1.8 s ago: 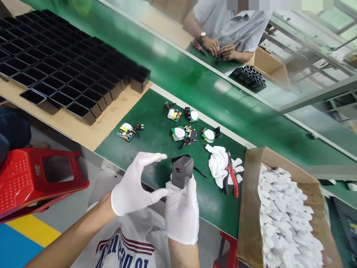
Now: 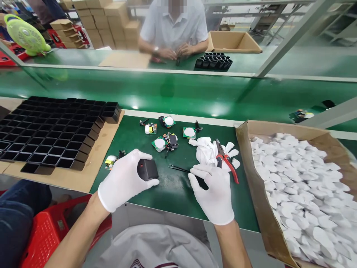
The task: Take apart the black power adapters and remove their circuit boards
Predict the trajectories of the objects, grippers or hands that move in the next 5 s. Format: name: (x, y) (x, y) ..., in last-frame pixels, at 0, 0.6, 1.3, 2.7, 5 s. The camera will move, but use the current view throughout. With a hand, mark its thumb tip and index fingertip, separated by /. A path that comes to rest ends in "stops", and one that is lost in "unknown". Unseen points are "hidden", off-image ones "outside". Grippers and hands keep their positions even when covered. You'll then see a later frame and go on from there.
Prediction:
black power adapter with loose plug cover: (147, 170) (147, 163) (152, 181) (151, 178) hidden
green circuit board with white pad and plug cover: (160, 144) (160, 144) (160, 144) (160, 144) (151, 154)
left hand: (153, 177)/(150, 159) (154, 171)/(146, 153) (155, 194)/(158, 169) (156, 186)/(150, 168) (149, 147)/(148, 156)
right hand: (191, 171)/(189, 171) (191, 173)/(188, 175) (164, 183)/(160, 169) (210, 160)/(209, 161) (133, 156)/(139, 156)

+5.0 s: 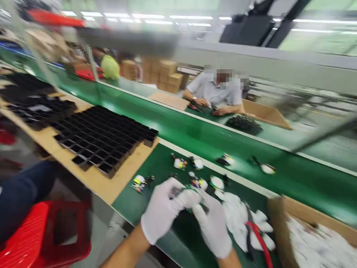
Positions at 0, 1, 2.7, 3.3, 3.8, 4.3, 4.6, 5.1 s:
green circuit board with white pad and plug cover: (191, 198) (236, 194) hidden hidden (191, 248) (190, 267) outside (177, 267)
black adapter shell: hidden hidden hidden (113, 181) (155, 227) (167, 259) (170, 265) (166, 265)
circuit board with yellow transformer: (226, 160) (226, 160) (191, 219) (182, 219) stops
left hand: (200, 194)/(188, 199) (166, 172)/(165, 171) (188, 233)/(184, 219) (119, 184)/(118, 186) (173, 241)/(151, 209) (178, 263)/(172, 219) outside/(178, 225) outside/(176, 225)
right hand: (179, 194)/(177, 194) (242, 199)/(232, 180) unknown

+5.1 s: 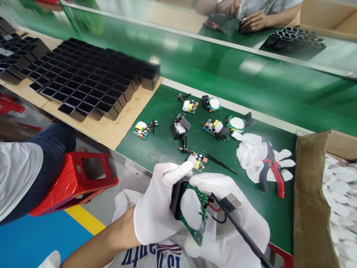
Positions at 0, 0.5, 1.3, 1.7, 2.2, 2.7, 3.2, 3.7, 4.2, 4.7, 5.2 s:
green circuit board with white pad and plug cover: (192, 210) (186, 206) (180, 196) (194, 204) (184, 198) (182, 196) (180, 194) (178, 191) (175, 188) stops
black adapter shell: (178, 198) (176, 198) (174, 194) (178, 196) (177, 195) (175, 193) (173, 191) (170, 188) (169, 187) stops
left hand: (192, 203)/(190, 164) (197, 211)/(187, 166) (193, 199)/(191, 159) (193, 208)/(191, 159) (204, 212)/(194, 164) unknown
right hand: (180, 244)/(198, 189) (182, 200)/(192, 186) (168, 214)/(189, 177) (186, 231)/(198, 180) (169, 225)/(191, 178) (168, 210)/(188, 178) (167, 214)/(188, 177) (167, 208)/(187, 175) (165, 199)/(184, 176) (166, 197)/(183, 177) (167, 200)/(184, 174)

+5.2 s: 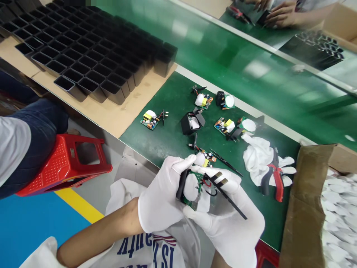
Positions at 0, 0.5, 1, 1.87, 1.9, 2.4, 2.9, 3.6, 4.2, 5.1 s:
green circuit board with white pad and plug cover: (192, 188) (192, 188) (193, 189) (199, 201) (199, 201) (194, 196) (192, 194) (186, 192) (188, 191) (207, 193)
black adapter shell: (182, 185) (183, 185) (183, 186) (184, 191) (184, 191) (184, 190) (183, 189) (182, 191) (184, 188) (202, 191)
left hand: (195, 195)/(197, 156) (195, 196)/(197, 157) (196, 199)/(197, 157) (202, 208)/(206, 157) (202, 207)/(205, 157) (198, 202)/(200, 156) (203, 210)/(199, 158) (199, 202)/(196, 157) (200, 192)/(197, 158) (222, 203)/(218, 163)
right hand: (179, 199)/(201, 175) (179, 202)/(201, 174) (176, 202)/(198, 178) (181, 212)/(205, 180) (181, 210)/(204, 180) (187, 198)/(202, 178) (174, 207)/(198, 178) (179, 201)/(197, 171) (195, 182)/(196, 170) (192, 196)/(218, 173)

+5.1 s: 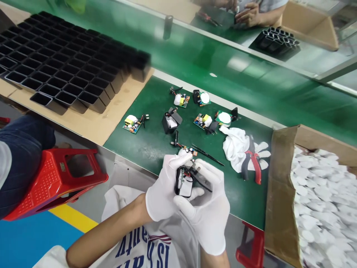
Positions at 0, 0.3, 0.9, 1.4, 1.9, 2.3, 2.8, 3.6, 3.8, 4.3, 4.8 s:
green circuit board with white pad and plug cover: (185, 183) (188, 190) (189, 192) (184, 195) (179, 198) (173, 195) (173, 195) (169, 192) (167, 191) (164, 187) (163, 186)
black adapter shell: (181, 182) (182, 188) (181, 189) (155, 184) (161, 188) (159, 187) (158, 186) (158, 185) (157, 184) (156, 182) (155, 181)
left hand: (201, 191)/(191, 155) (195, 197)/(195, 159) (185, 192)/(193, 158) (155, 183)/(167, 154) (170, 197)/(178, 159) (170, 197)/(176, 158) (168, 195)/(174, 157) (168, 194)/(174, 157) (166, 189)/(173, 156) (165, 188)/(170, 154) (163, 184)/(169, 154)
right hand: (173, 188)/(194, 163) (173, 201)/(187, 172) (175, 203)/(190, 175) (189, 225)/(194, 174) (173, 234)/(188, 180) (164, 215)/(182, 179) (166, 208)/(180, 178) (164, 206)/(178, 177) (161, 205)/(175, 175) (160, 199)/(171, 173) (158, 199)/(170, 171)

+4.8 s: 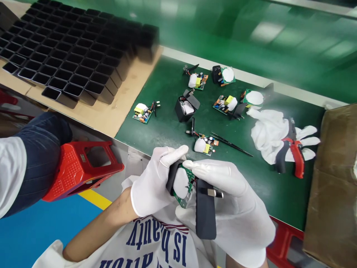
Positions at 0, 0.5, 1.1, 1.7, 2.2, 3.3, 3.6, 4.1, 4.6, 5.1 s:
green circuit board with white pad and plug cover: (182, 184) (181, 183) (186, 183) (206, 179) (218, 186) (232, 195) (226, 190) (221, 188) stops
black adapter shell: (172, 177) (175, 179) (180, 181) (199, 177) (211, 182) (211, 180) stops
left hand: (181, 180)/(189, 146) (190, 190)/(191, 147) (197, 185)/(193, 150) (221, 185)/(212, 147) (234, 193)/(229, 151) (229, 187)/(229, 150) (226, 186)/(229, 151) (225, 190)/(229, 151) (227, 193)/(230, 152) (224, 193)/(229, 152)
right hand: (176, 197)/(190, 167) (176, 189)/(187, 166) (189, 172)/(189, 163) (202, 180)/(211, 159) (200, 196)/(225, 165) (222, 214)/(250, 177) (218, 206)/(242, 174) (212, 203)/(236, 172) (210, 203)/(235, 172) (209, 203)/(234, 173)

